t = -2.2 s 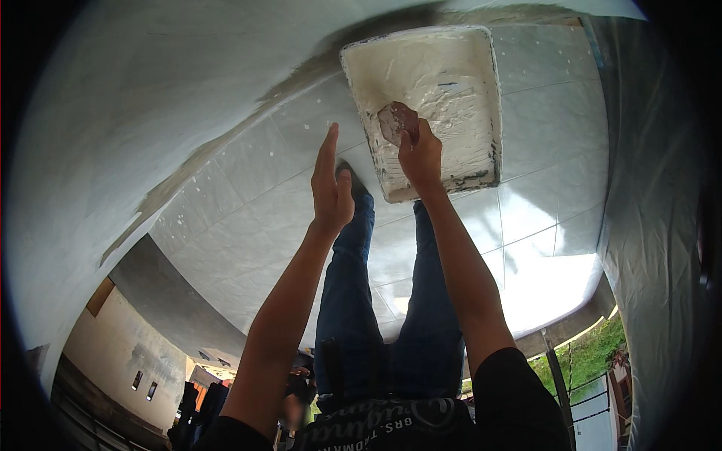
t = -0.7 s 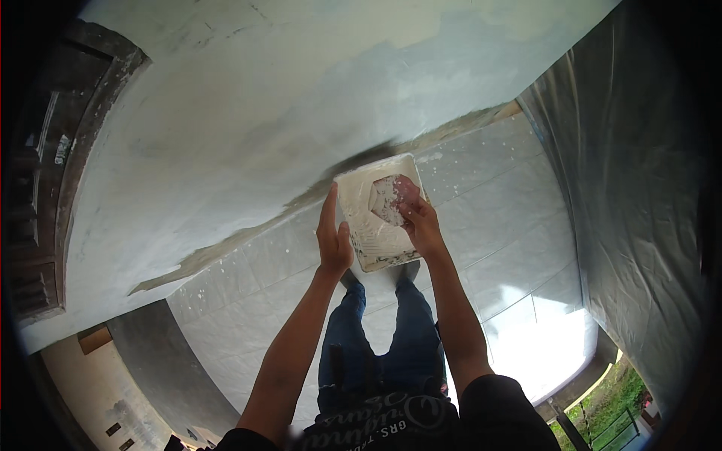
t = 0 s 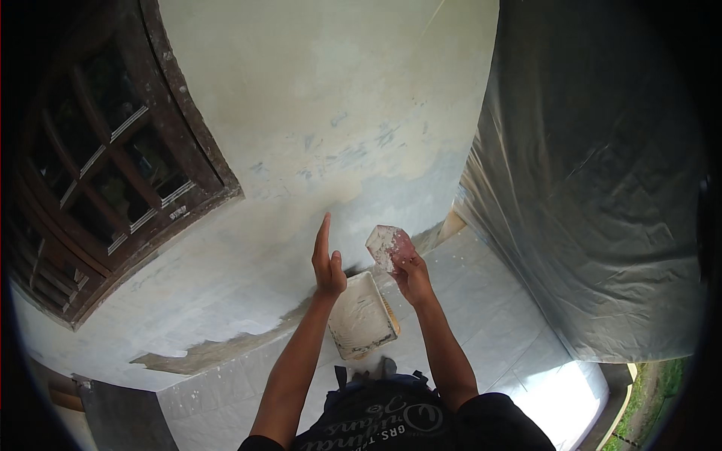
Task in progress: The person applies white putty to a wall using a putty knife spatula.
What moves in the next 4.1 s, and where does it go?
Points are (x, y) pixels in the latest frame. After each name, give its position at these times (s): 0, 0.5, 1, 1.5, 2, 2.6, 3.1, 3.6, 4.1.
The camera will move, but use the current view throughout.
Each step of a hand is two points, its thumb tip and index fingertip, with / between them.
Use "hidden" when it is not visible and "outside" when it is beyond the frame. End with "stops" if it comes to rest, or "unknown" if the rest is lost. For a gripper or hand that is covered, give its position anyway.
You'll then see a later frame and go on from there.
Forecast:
red plastic putty spatula: (389, 248) (404, 242) (387, 189) (378, 145) (365, 98) (346, 64) (364, 76) (329, 94) (339, 63)
right hand: (394, 257)/(394, 240) (406, 252)/(406, 236) (389, 202)/(390, 187) (381, 156)/(378, 145) (364, 108)/(366, 98) (352, 84)/(350, 65) (361, 90)/(363, 77) (328, 105)/(327, 100) (350, 83)/(346, 67)

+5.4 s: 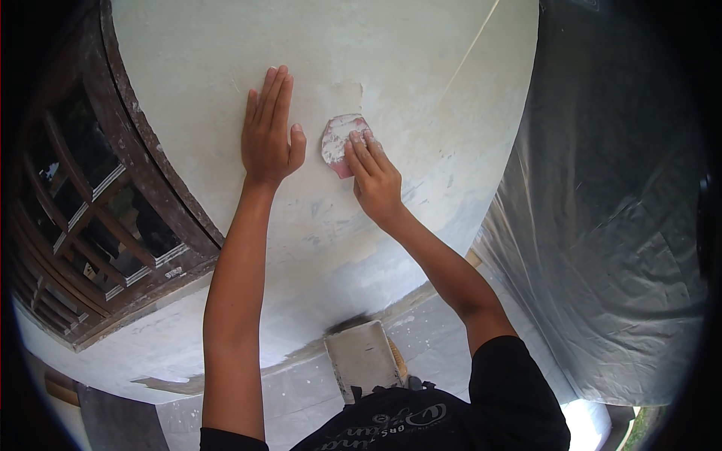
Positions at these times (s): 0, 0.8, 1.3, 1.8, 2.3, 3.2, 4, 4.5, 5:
red plastic putty spatula: (344, 143) (361, 151) (359, 128) (392, 101) (394, 117) (368, 123) (353, 96) (392, 139) (363, 142)
right hand: (361, 165)/(348, 143) (366, 174)/(361, 150) (368, 155)/(362, 129) (393, 133)/(393, 101) (392, 141)/(397, 108) (367, 150)/(367, 123) (366, 123)/(359, 95) (393, 155)/(390, 134) (364, 172)/(363, 145)

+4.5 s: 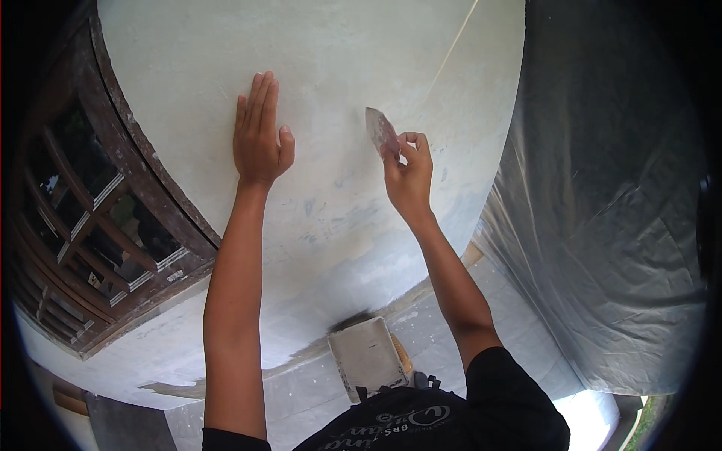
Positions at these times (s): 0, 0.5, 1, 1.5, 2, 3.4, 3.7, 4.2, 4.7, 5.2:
red plastic putty spatula: (382, 134) (355, 139) (369, 116) (423, 150) (452, 148) (410, 158) (415, 120) (436, 139) (403, 121) (407, 137)
right hand: (385, 150)/(381, 129) (357, 169)/(355, 142) (370, 144)/(372, 116) (424, 160)/(416, 161) (445, 160)/(442, 163) (407, 179)/(415, 153) (409, 145)/(417, 119) (429, 153)/(428, 153) (394, 149)/(406, 120) (395, 161)/(409, 134)

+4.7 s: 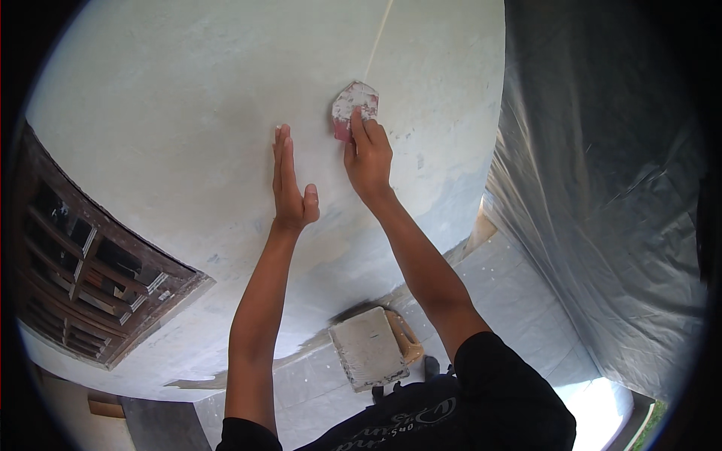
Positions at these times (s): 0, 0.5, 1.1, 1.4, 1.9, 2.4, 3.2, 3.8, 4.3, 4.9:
red plastic putty spatula: (354, 108) (359, 126) (368, 137) (351, 140) (351, 133) (373, 171) (330, 153) (324, 159) (368, 108) (364, 118)
left hand: (310, 180)/(288, 135) (288, 214)/(259, 166) (296, 217)/(273, 169) unknown
right hand: (352, 140)/(356, 107) (353, 156)/(358, 124) (359, 168)/(368, 137) (345, 163)/(351, 136) (345, 160)/(352, 131) (369, 185)/(366, 189) (328, 181)/(329, 153) (330, 183)/(326, 155) (361, 136)/(372, 109) (359, 141)/(367, 114)

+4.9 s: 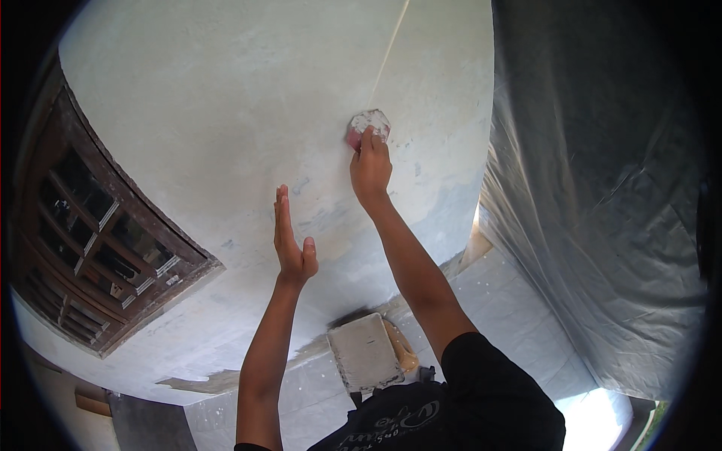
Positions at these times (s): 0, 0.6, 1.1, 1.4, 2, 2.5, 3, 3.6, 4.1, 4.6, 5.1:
red plastic putty spatula: (368, 130) (360, 152) (362, 216) (353, 254) (353, 330) (369, 365) (362, 368) (355, 367) (358, 367) (363, 366) (354, 338)
right hand: (362, 150)/(370, 127) (360, 174)/(367, 151) (364, 226)/(360, 226) (356, 265)/(352, 263) (356, 334)/(355, 331) (370, 369)/(373, 365) (365, 371)/(368, 366) (358, 370)/(361, 363) (359, 371)/(361, 366) (365, 365)/(364, 361) (358, 340)/(357, 328)

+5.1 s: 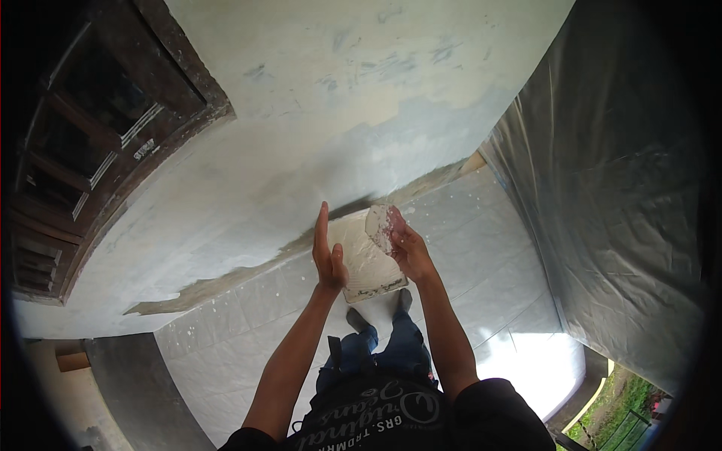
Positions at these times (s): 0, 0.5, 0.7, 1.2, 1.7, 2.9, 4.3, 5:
red plastic putty spatula: (386, 229) (448, 181) (466, 163) (484, 123) (441, 96) (540, 42) (528, 8) (525, 11)
left hand: (337, 242)/(323, 208) (386, 202)/(373, 147) (411, 176)/(396, 123) (435, 132)/(412, 83) (347, 94)/(322, 36) (497, 40)/(487, 7) (522, 24)/outside (516, 25)/outside
right hand: (392, 231)/(388, 218) (450, 199)/(454, 175) (471, 181)/(474, 157) (484, 139)/(487, 121) (445, 109)/(444, 90) (538, 49)/(540, 46) (526, 25)/(534, 9) (519, 27)/(529, 11)

